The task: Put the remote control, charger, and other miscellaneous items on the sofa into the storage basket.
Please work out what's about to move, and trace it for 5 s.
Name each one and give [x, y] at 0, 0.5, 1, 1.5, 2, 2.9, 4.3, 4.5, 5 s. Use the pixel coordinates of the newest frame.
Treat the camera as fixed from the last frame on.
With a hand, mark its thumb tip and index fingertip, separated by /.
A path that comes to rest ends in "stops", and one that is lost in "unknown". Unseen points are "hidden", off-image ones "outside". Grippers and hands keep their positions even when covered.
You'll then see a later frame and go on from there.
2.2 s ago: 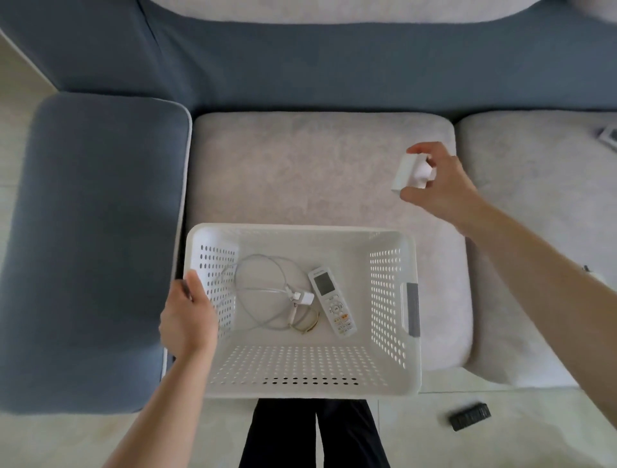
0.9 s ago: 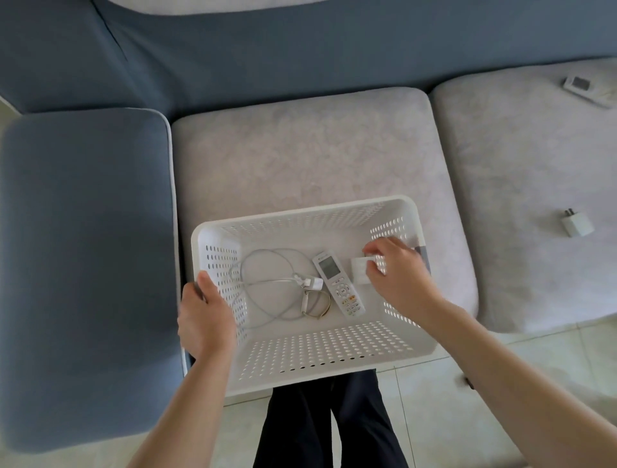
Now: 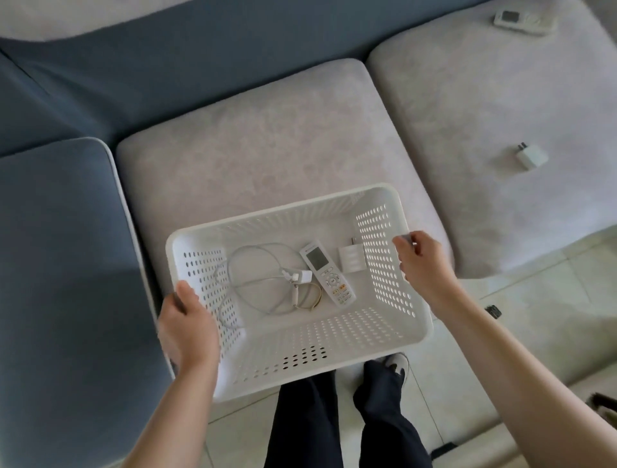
white perforated storage basket: [297, 288] [449, 334] [565, 411] [512, 392] [464, 364] [457, 357] [463, 353] stops
white square charger: [352, 258] [501, 323] [612, 422] [541, 416] [481, 386] [474, 378] [477, 372] stops
black remote with colored buttons: [490, 314] [490, 314] [490, 314] [490, 314] [490, 314] [490, 314] [526, 324] [502, 342] [456, 341]
left hand: [177, 282]/[197, 296] [343, 279]/[344, 299] [479, 324]/[471, 338] [480, 312]/[466, 324] [446, 306]/[441, 316] [446, 304]/[439, 311] [453, 299]/[445, 306] stops
right hand: [398, 240]/[396, 250] [559, 326]/[554, 341] outside [588, 444]/[564, 446] [514, 409]/[498, 409] [519, 350]/[514, 352] [524, 342]/[543, 324] [495, 359]/[516, 342] [452, 353]/[470, 347]

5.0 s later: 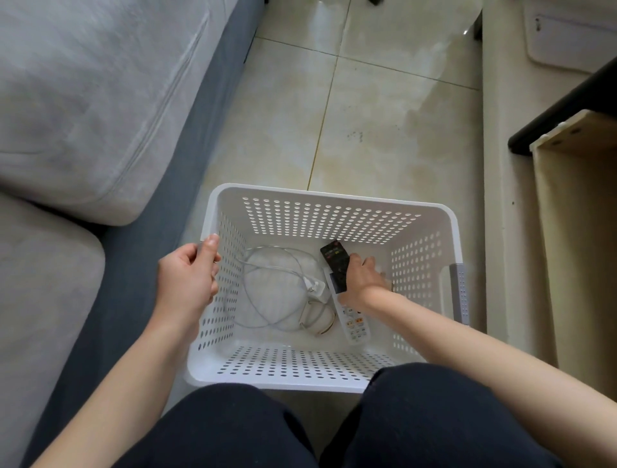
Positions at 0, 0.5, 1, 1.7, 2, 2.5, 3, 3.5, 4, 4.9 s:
white perforated storage basket: [330, 290] [329, 291] [328, 291] [360, 292] hidden hidden hidden hidden hidden hidden
white square charger: [379, 294] [381, 297] [383, 292] [484, 273] hidden hidden hidden hidden hidden hidden
black remote with colored buttons: [340, 267] [346, 279] [348, 277] [405, 254] hidden hidden hidden hidden hidden hidden
left hand: [213, 234]/[217, 259] [213, 234]/[218, 258] [212, 234]/[218, 258] [141, 212]/[147, 254] unknown
right hand: [343, 295]/[354, 258] [360, 268]/[364, 241] [445, 279]/[456, 261] [572, 235]/[547, 241] unknown

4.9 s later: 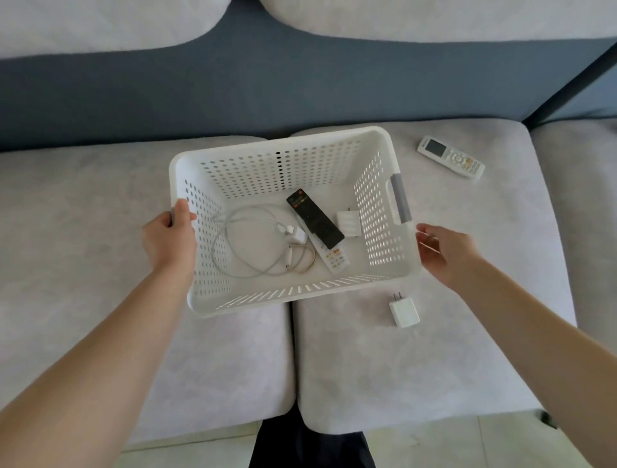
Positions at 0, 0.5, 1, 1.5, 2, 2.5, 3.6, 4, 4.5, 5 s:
white perforated storage basket: [292, 222] [293, 221] [295, 221] [295, 223] [295, 224] [296, 225] [356, 248] [479, 266] [527, 261] [517, 258]
white square charger: [349, 224] [349, 226] [348, 227] [342, 220] [333, 218] [332, 216] [411, 234] [536, 250] [579, 249] [567, 245]
black remote with colored buttons: [315, 219] [316, 222] [315, 222] [306, 218] [296, 211] [296, 211] [374, 230] [497, 246] [540, 241] [527, 238]
white rounded charger: [404, 312] [403, 302] [374, 318] [331, 261] [315, 251] [318, 260] [391, 276] [520, 292] [561, 285] [549, 280]
left hand: [182, 201]/[196, 220] [185, 202]/[196, 219] [186, 201]/[196, 220] [184, 200]/[196, 221] [181, 201]/[190, 230] [181, 202]/[189, 231] [239, 227]/[250, 249] [366, 243]/[359, 268] [431, 226]/[408, 252] [429, 225]/[414, 260]
right hand: [420, 234]/[414, 230] [392, 306]/[405, 286] [362, 326]/[363, 309] [316, 276]/[314, 240] [315, 257]/[308, 241] [318, 251]/[311, 239] [466, 197]/[454, 225] [593, 216]/[578, 249] outside/[614, 252] [579, 154]/[567, 139]

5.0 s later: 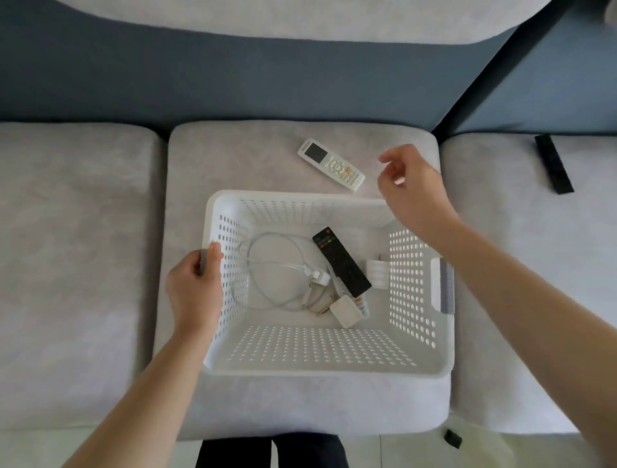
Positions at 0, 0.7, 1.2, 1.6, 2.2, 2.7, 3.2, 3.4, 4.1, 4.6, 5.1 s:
white perforated storage basket: [326, 284] [321, 277] [323, 274] [323, 279] [325, 280] [322, 281] [317, 282] [312, 282] [363, 373] outside outside
white square charger: [378, 274] [349, 259] [349, 259] [364, 268] [380, 273] [379, 283] [384, 286] [384, 288] [437, 401] outside outside
black remote with colored buttons: [341, 262] [319, 251] [319, 250] [331, 256] [329, 241] [340, 251] [346, 259] [345, 261] [405, 356] outside outside
white rounded charger: [346, 312] [321, 295] [322, 294] [334, 304] [343, 316] [347, 317] [352, 322] [351, 324] [388, 427] outside outside
cream air conditioner remote: [331, 165] [330, 163] [321, 152] [328, 169] [324, 257] [337, 271] [343, 276] [342, 278] [397, 376] outside outside
left hand: [215, 242]/[212, 276] [213, 244]/[206, 282] [214, 245]/[205, 279] [214, 242]/[207, 279] [211, 240]/[211, 268] [211, 241]/[210, 269] [211, 241]/[215, 264] [210, 242]/[215, 263] [270, 294]/[272, 313] [445, 437]/[431, 448] outside
right hand: [387, 176]/[381, 159] [328, 189]/[340, 150] [326, 169]/[330, 144] [339, 208]/[339, 161] [326, 280]/[338, 250] [371, 289]/[371, 271] [428, 284]/[446, 254] [420, 290]/[443, 257] [492, 405]/[488, 413] outside outside

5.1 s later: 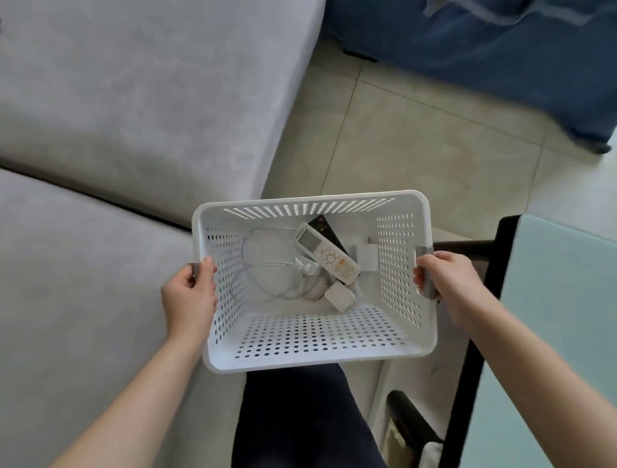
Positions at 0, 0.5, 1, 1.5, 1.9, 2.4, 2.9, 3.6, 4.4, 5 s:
white perforated storage basket: [315, 282] [332, 287] [328, 278] stops
white square charger: [366, 258] [371, 284] [360, 279] [356, 276] [354, 274] [347, 269] [347, 268] hidden hidden [357, 281]
black remote with colored buttons: [327, 234] [349, 259] [344, 258] [341, 256] [339, 255] [334, 252] [335, 250] [339, 255] [341, 258] [342, 260]
white rounded charger: [339, 296] [344, 305] [338, 293] [335, 290] [334, 289] [328, 282] [328, 281] [332, 290] [334, 294] [337, 296]
cream air conditioner remote: [328, 254] [345, 273] [340, 268] [337, 266] [335, 265] [331, 262] [333, 261] [336, 267] stops
small black charger: [336, 215] [336, 215] [336, 215] [336, 215] [336, 215] [335, 216] [338, 213] [353, 271] [324, 282] [325, 285]
left hand: [206, 256]/[211, 281] [268, 248]/[270, 258] [281, 248]/[281, 253] [281, 248]/[282, 254] [281, 248]/[282, 255] [282, 246]/[283, 254] [284, 245]/[286, 251] [285, 245]/[287, 248] [285, 245]/[287, 249] [281, 249]/[284, 255]
right hand: [423, 266]/[415, 268] [406, 298]/[402, 301] [390, 291]/[384, 293] [387, 285]/[396, 284] [363, 224]/[368, 216] [335, 227]/[329, 208] [339, 215]/[335, 214] [349, 271]/[352, 261] [354, 283]/[353, 276] [390, 297]/[382, 300]

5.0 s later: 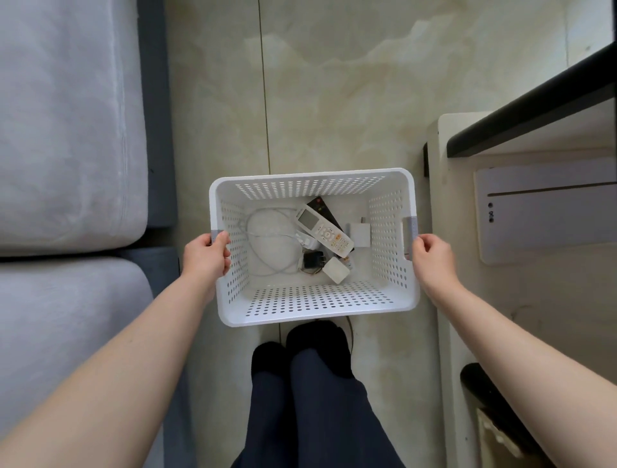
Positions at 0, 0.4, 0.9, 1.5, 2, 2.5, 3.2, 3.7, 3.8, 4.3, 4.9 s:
white perforated storage basket: [314, 247] [312, 275] hidden hidden hidden hidden hidden hidden hidden hidden hidden
white square charger: [360, 234] [376, 250] hidden hidden hidden hidden hidden hidden hidden hidden hidden
white rounded charger: [336, 270] [346, 300] hidden hidden hidden hidden hidden hidden hidden hidden hidden
cream air conditioner remote: [324, 231] [327, 248] hidden hidden hidden hidden hidden hidden hidden hidden hidden
small black charger: [313, 260] [314, 287] hidden hidden hidden hidden hidden hidden hidden hidden hidden
left hand: [223, 232]/[231, 240] [190, 260]/[200, 275] unknown
right hand: [418, 240]/[408, 248] [438, 243]/[432, 261] unknown

